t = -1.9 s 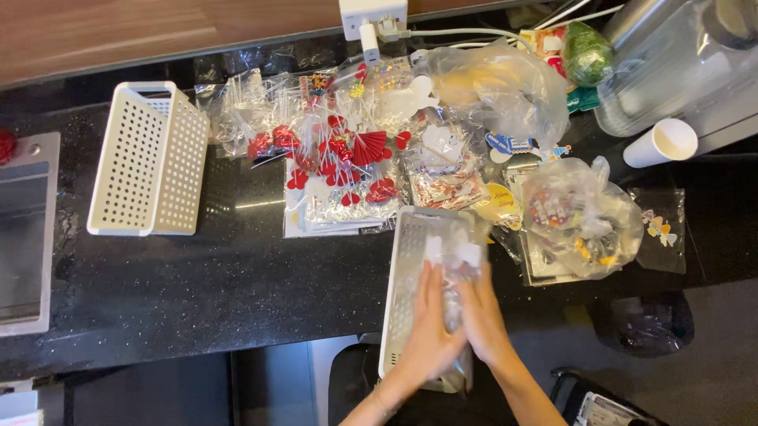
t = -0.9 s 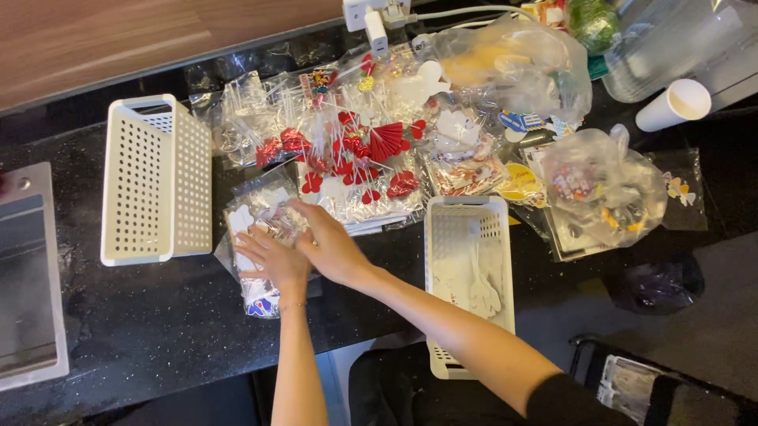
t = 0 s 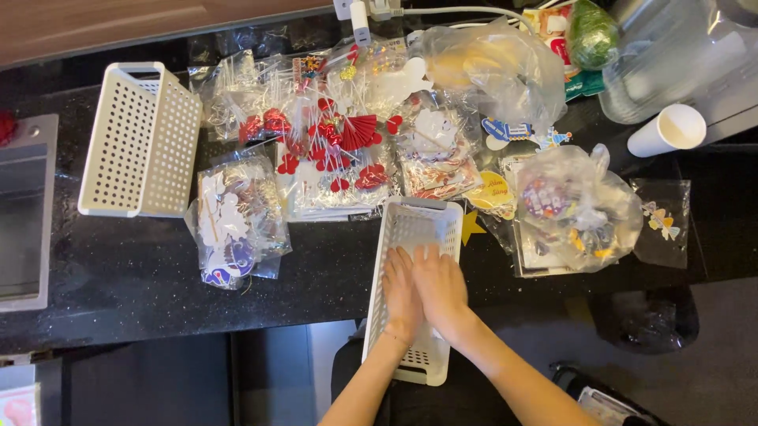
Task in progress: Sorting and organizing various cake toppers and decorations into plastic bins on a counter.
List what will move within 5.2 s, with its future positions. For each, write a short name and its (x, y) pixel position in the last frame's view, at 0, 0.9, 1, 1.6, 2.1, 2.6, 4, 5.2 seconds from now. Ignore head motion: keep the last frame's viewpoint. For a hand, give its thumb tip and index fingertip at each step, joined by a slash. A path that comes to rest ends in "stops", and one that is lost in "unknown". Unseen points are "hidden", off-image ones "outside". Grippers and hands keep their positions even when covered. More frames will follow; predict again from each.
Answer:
white perforated plastic basket: (413, 288) (413, 288) (413, 288) (413, 288) (418, 287) (400, 294) (404, 303) (404, 303)
packet of Spider-Man toppers: (424, 278) (506, 180) stops
bunch of thin white sticks: hidden hidden hidden hidden hidden hidden (399, 246) (405, 277)
left hand: (404, 271)/(398, 253) (412, 280)/(396, 263) (414, 279)/(399, 266) (296, 224)/(272, 225) (373, 318)/(361, 297) (365, 303)/(360, 290) (410, 254)/(406, 254) (417, 274)/(403, 270)
right hand: (427, 266)/(423, 247) (533, 255)/(540, 235) (528, 266)/(530, 247) (403, 289)/(398, 287) (406, 296)/(403, 293) (409, 293)/(412, 293) (489, 250)/(481, 246) (491, 279)/(476, 263)

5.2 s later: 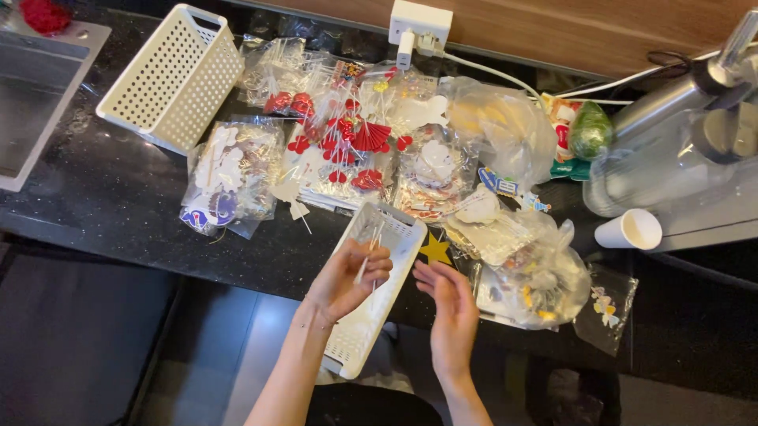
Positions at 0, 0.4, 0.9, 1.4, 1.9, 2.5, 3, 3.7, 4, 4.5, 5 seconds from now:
bunch of thin white sticks: (368, 257) (255, 268) outside outside hidden hidden hidden hidden hidden hidden hidden
left hand: (380, 257)/(368, 250) (263, 283)/(254, 261) outside outside unknown
right hand: (441, 278)/(433, 264) (308, 284)/(289, 279) outside outside unknown

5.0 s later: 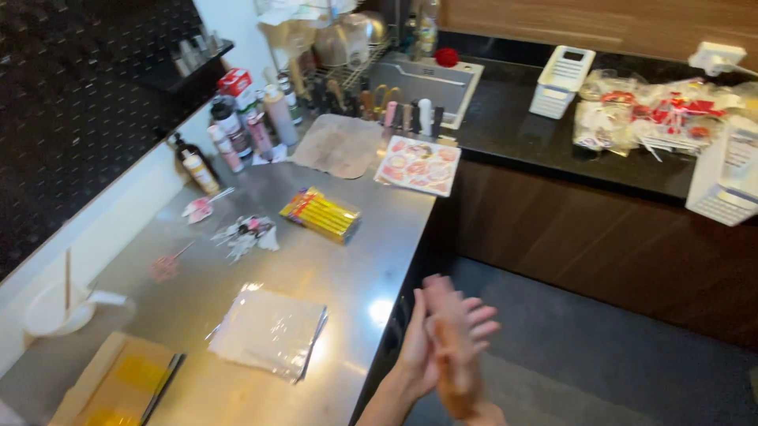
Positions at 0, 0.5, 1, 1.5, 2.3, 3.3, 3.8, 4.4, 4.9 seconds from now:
white perforated plastic basket: (728, 172) (728, 172) (728, 172) (747, 179) (716, 168) (727, 141) stops
trophy topper with white back: hidden hidden hidden (639, 134) (626, 83) (630, 122) stops
left hand: (400, 291)/(449, 292) (413, 174)/(420, 171) (599, 137)/(600, 140) (664, 125)/(659, 132) (641, 76)/(634, 82) (727, 92)/(726, 95) outside outside outside
right hand: (463, 341)/(443, 292) (563, 240)/(543, 238) (708, 207)/(700, 206) (717, 184)/(721, 178) (735, 185)/(721, 183) outside outside outside outside

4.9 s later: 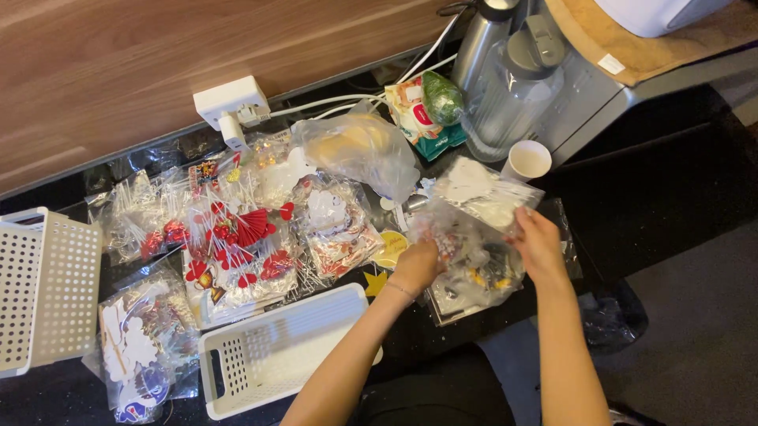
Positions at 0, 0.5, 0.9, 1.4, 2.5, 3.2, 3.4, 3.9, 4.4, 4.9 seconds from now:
packet of Spider-Man toppers: (483, 195) (456, 189) stops
knotted clear plastic bag of decorations: (470, 258) (465, 250) (708, 238) (588, 240) (632, 214) (633, 217) (633, 217) (633, 217) (633, 217) hidden
cartoon girl topper sheets in plastic sleeve: (456, 298) (456, 298) (456, 298) (456, 298) (456, 298) (485, 273) (510, 294) (501, 312) (312, 296) (95, 382)
left hand: (448, 272)/(432, 252) (453, 304)/(436, 283) (455, 314)/(441, 303) (536, 298)/(515, 253) (455, 331)/(436, 312) (452, 309)/(432, 294) (459, 280)/(428, 264) (436, 270)/(432, 260) (263, 311)/(267, 290) outside/(46, 404)
right hand: (519, 212)/(516, 213) (499, 266)/(502, 249) (738, 270)/outside (675, 253)/(668, 236) (642, 224)/(648, 217) (518, 286)/(526, 281) (554, 301)/(556, 291) (576, 301)/(569, 286) (402, 309)/(399, 304) (285, 324)/(284, 327)

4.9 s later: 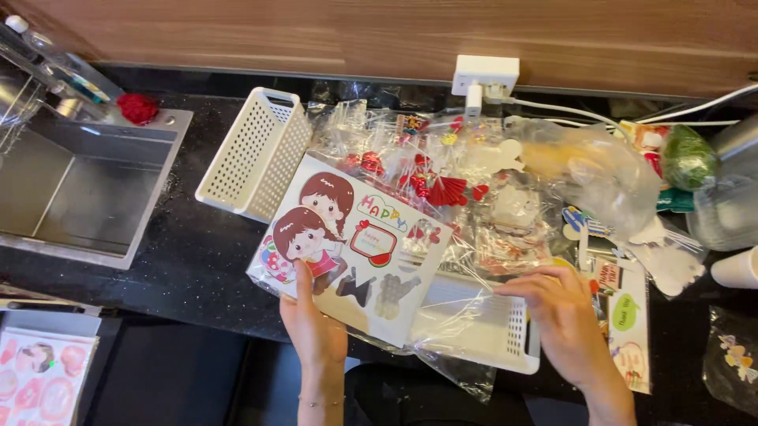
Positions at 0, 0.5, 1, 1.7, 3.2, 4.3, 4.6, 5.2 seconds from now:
cartoon girl topper sheets in plastic sleeve: (352, 250) (307, 208) (264, 191) (300, 210) (281, 258) outside outside outside
left hand: (301, 263)/(304, 245) (273, 232)/(286, 215) (277, 227)/(282, 212) (285, 234)/(289, 224) (266, 280)/(278, 266) (470, 302)/(492, 263) unknown
right hand: (535, 292)/(499, 292) (430, 251)/(440, 248) (435, 251)/(408, 261) (445, 267)/(439, 248) (396, 277)/(393, 262) outside outside outside

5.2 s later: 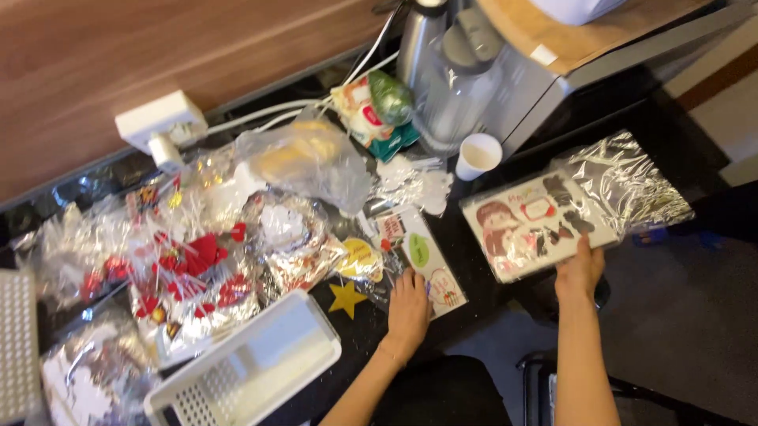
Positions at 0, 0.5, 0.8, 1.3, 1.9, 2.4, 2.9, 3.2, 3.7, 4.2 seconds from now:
packet of Spider-Man toppers: (413, 183) (413, 183) (413, 183) (413, 183) (413, 183) (413, 183) (413, 183) (413, 183) (419, 193) (464, 226)
packet of spiderweb toppers: hidden hidden hidden hidden (398, 170) (426, 153) (427, 227) (403, 285) (386, 325) (398, 303)
cartoon girl topper sheets in plastic sleeve: (539, 225) (522, 210) stops
packet of round yellow toppers: (359, 259) (359, 259) (359, 260) (440, 241) stops
gold star topper: (346, 297) (346, 297) (346, 297) (348, 299) (374, 327) (386, 246) (387, 252) stops
left hand: (428, 305)/(419, 282) (388, 290)/(364, 271) (391, 299)/(375, 281) (391, 310)/(363, 287) (398, 337)/(400, 322) (410, 270)/(408, 247) (419, 267)/(403, 247) (390, 318)/(374, 296) (353, 334)/(346, 326) (360, 282)/(356, 268)
right hand: (583, 237)/(587, 231) (441, 273)/(440, 266) (395, 264)/(395, 261) (484, 253)/(482, 253) (404, 206)/(406, 167) (453, 163)/(443, 167) (453, 239)/(440, 230) (435, 288)/(429, 294) (431, 218)/(422, 179) (480, 221)/(464, 213)

